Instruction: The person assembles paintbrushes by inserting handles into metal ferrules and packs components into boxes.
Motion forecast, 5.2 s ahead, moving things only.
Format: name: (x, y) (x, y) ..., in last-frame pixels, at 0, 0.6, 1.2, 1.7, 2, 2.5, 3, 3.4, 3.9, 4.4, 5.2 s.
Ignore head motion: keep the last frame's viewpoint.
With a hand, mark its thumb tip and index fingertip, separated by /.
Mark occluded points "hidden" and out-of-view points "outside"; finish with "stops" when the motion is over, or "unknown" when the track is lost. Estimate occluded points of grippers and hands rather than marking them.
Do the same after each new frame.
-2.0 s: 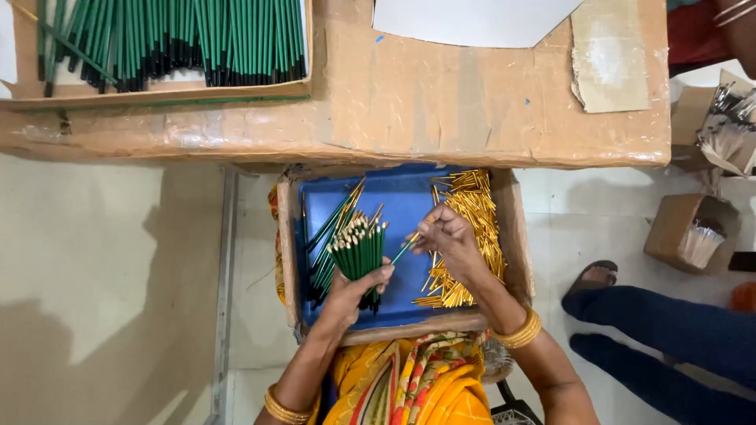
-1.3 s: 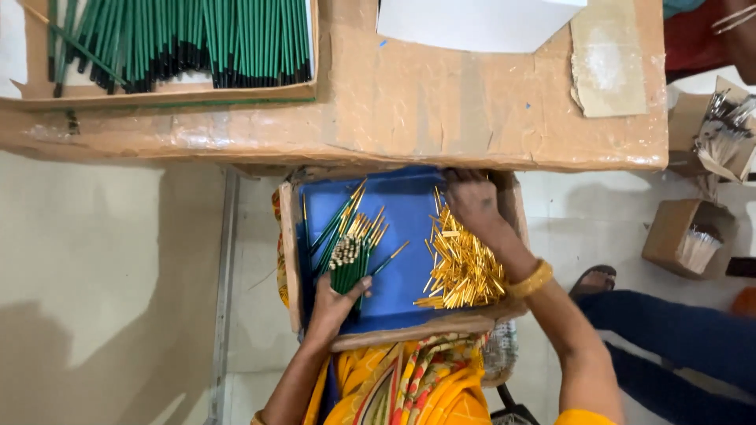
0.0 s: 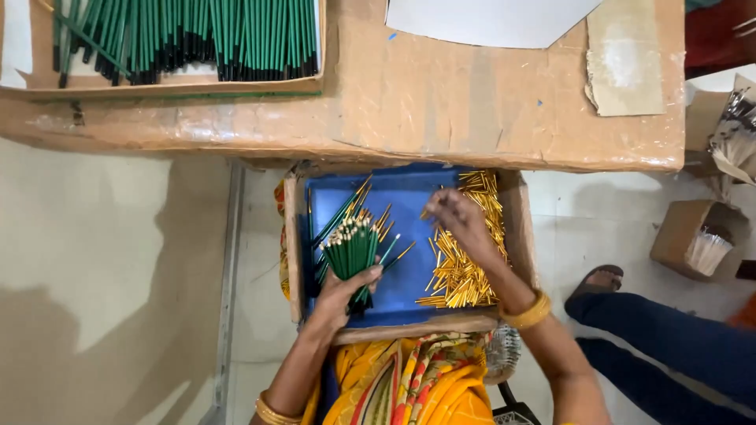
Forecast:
bundle of green brush handles: (352, 255) (387, 283) (350, 249) (363, 253) (388, 274) (353, 261) (352, 246) (358, 250) (352, 267) (345, 255) (337, 246)
gold metal ferrule: (426, 211) (411, 248) hidden hidden hidden hidden hidden hidden hidden hidden hidden
left hand: (378, 269)/(376, 260) (380, 288)/(382, 268) (372, 269)/(368, 266) (389, 268)/(390, 263) (385, 282)/(388, 266) (371, 277)/(364, 275) (379, 261)/(379, 255) (387, 266)/(385, 262) (369, 273)/(357, 257) (365, 269)/(362, 267) (360, 265)/(355, 262)
right hand: (430, 207)/(429, 203) (413, 235)/(415, 239) (442, 193)/(444, 179) (433, 220)/(429, 223) (418, 232)/(421, 237) (433, 193)/(432, 185) (418, 219)/(417, 213) (424, 222)/(424, 223) (442, 190)/(452, 190) outside (444, 190)/(439, 174)

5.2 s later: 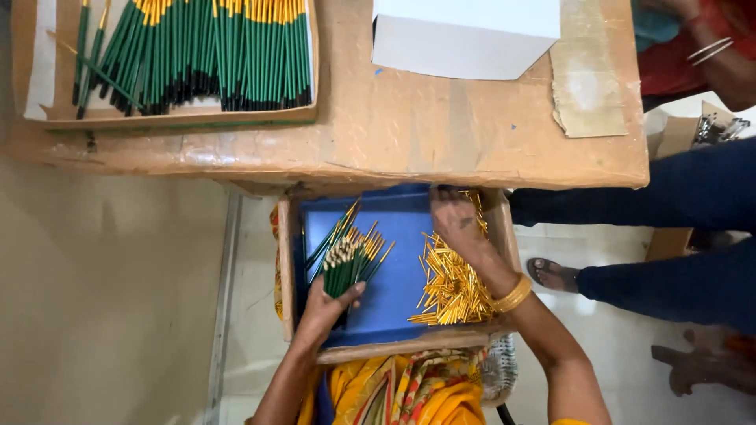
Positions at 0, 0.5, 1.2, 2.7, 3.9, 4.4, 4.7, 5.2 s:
bundle of green brush handles: (340, 269) (354, 269) (341, 281) (354, 269) (353, 293) (340, 279) (343, 272) (360, 274)
gold metal ferrule: hidden (414, 251) (391, 257) hidden hidden hidden hidden hidden
gold metal ferrule: hidden hidden hidden hidden hidden hidden (421, 229) (414, 254)
left hand: (363, 287)/(358, 284) (380, 284)/(382, 280) (359, 295)/(353, 294) (380, 285)/(379, 277) (369, 306)/(362, 302) (361, 292)/(359, 283) (370, 285)/(369, 276) (390, 286)/(385, 281)
right hand: (440, 212)/(435, 197) (425, 237)/(421, 240) (438, 206)/(437, 202) (454, 209)/(457, 208) (438, 222)/(438, 220) (436, 221)/(437, 216) (422, 223)/(424, 219) (416, 246)/(418, 248)

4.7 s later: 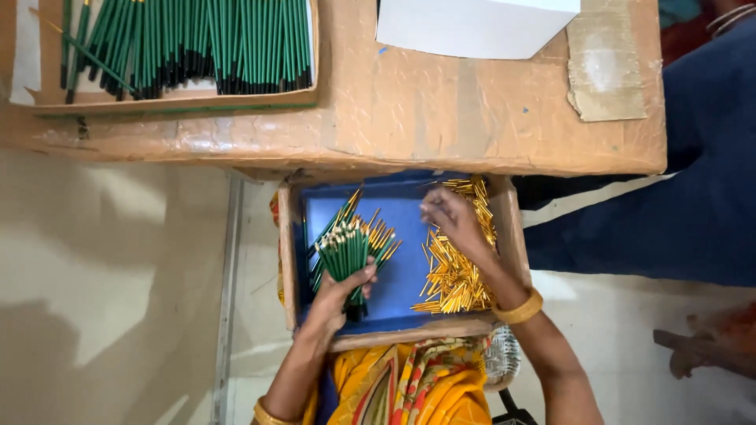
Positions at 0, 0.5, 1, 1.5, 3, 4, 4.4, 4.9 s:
bundle of green brush handles: (345, 257) (362, 259) (346, 273) (346, 253) (346, 245) (374, 269) (361, 270) (362, 257)
gold metal ferrule: (425, 215) (418, 240) (414, 246) hidden hidden hidden hidden hidden
left hand: (372, 270)/(371, 261) (392, 272)/(387, 267) (361, 285)/(355, 278) (374, 267)/(376, 260) (371, 261)/(368, 250) (370, 282)/(368, 260) (371, 283)/(357, 264) (388, 269)/(390, 264)
right hand: (426, 208)/(428, 204) (420, 232)/(422, 234) (433, 195)/(432, 189) (417, 225)/(413, 222) (427, 216)/(428, 215) (443, 230)/(441, 213) (431, 209)/(430, 201) (424, 228)/(422, 230)

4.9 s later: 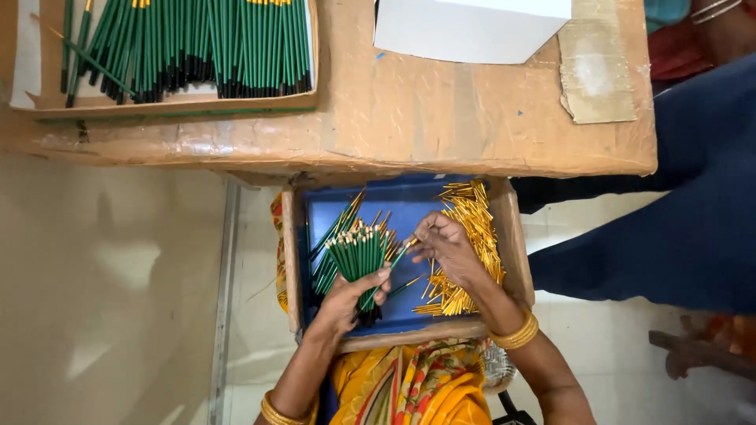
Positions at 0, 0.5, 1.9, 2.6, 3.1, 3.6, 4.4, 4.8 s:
bundle of green brush handles: (359, 260) (366, 279) (364, 254) (351, 271) (359, 250) (378, 278) (366, 268) (367, 256)
gold metal ferrule: hidden hidden hidden hidden (422, 229) (412, 247) hidden hidden
left hand: (385, 272)/(388, 266) (363, 296)/(364, 274) (393, 270)/(392, 262) (371, 286)/(367, 288) (385, 264)/(387, 259) (384, 287)/(382, 278) (375, 289)/(370, 276) (394, 271)/(397, 265)
right hand: (421, 230)/(419, 232) (420, 227)/(417, 224) (420, 230)/(420, 234) (439, 202)/(432, 191) (431, 220)/(428, 219) (417, 237)/(418, 242) (448, 194)/(448, 190) (435, 221)/(430, 222)

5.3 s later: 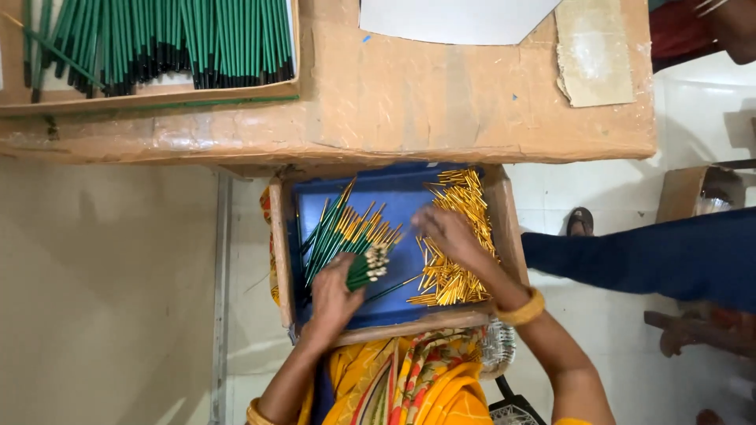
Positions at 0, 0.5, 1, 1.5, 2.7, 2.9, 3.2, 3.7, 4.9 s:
bundle of green brush handles: (365, 267) (348, 258) (351, 255) (344, 267) (352, 271) (335, 273) (338, 258) (367, 275) (364, 265)
gold metal ferrule: hidden (417, 211) (410, 237) hidden hidden hidden hidden hidden hidden
left hand: (369, 276)/(362, 260) (374, 272)/(373, 259) (376, 270)/(382, 262) (363, 278)/(358, 275) (362, 279)/(352, 264) (351, 281)/(349, 277) (366, 270)/(369, 259) (373, 279)/(374, 266) (382, 274)/(380, 264)
right hand: (418, 221)/(417, 221) (425, 204)/(423, 202) (422, 223)/(420, 226) (450, 191)/(450, 191) (420, 208)/(416, 199) (431, 190)/(429, 178) (410, 216)/(408, 215) (402, 233)/(403, 238) (407, 230)/(406, 237)

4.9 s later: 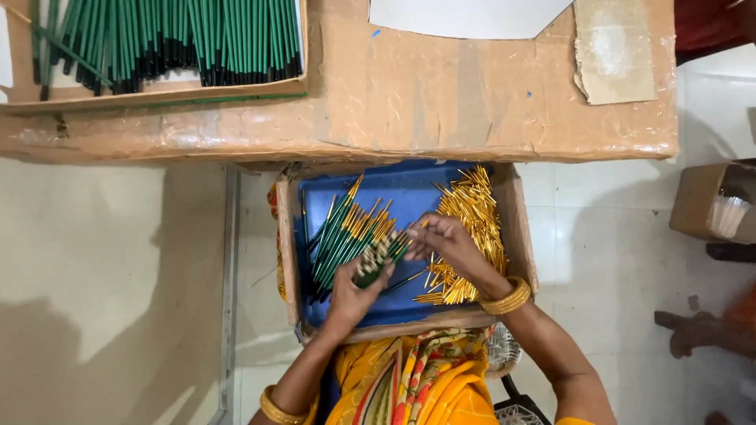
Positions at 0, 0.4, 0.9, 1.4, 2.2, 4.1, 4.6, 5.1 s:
bundle of green brush handles: (371, 262) (348, 269) (363, 248) (349, 260) (355, 230) hidden (349, 232) (360, 236)
gold metal ferrule: hidden hidden hidden hidden hidden hidden (445, 210) (427, 229)
left hand: (389, 272)/(387, 262) (364, 280)/(363, 274) (388, 262)/(392, 253) (363, 268)/(357, 261) (381, 248)/(388, 236) unknown
right hand: (415, 228)/(414, 235) (461, 182)/(464, 178) (429, 217)/(428, 220) (453, 175)/(468, 169) (434, 207)/(432, 211) (453, 195)/(456, 186) (436, 214)/(435, 214) (434, 220)/(435, 222)

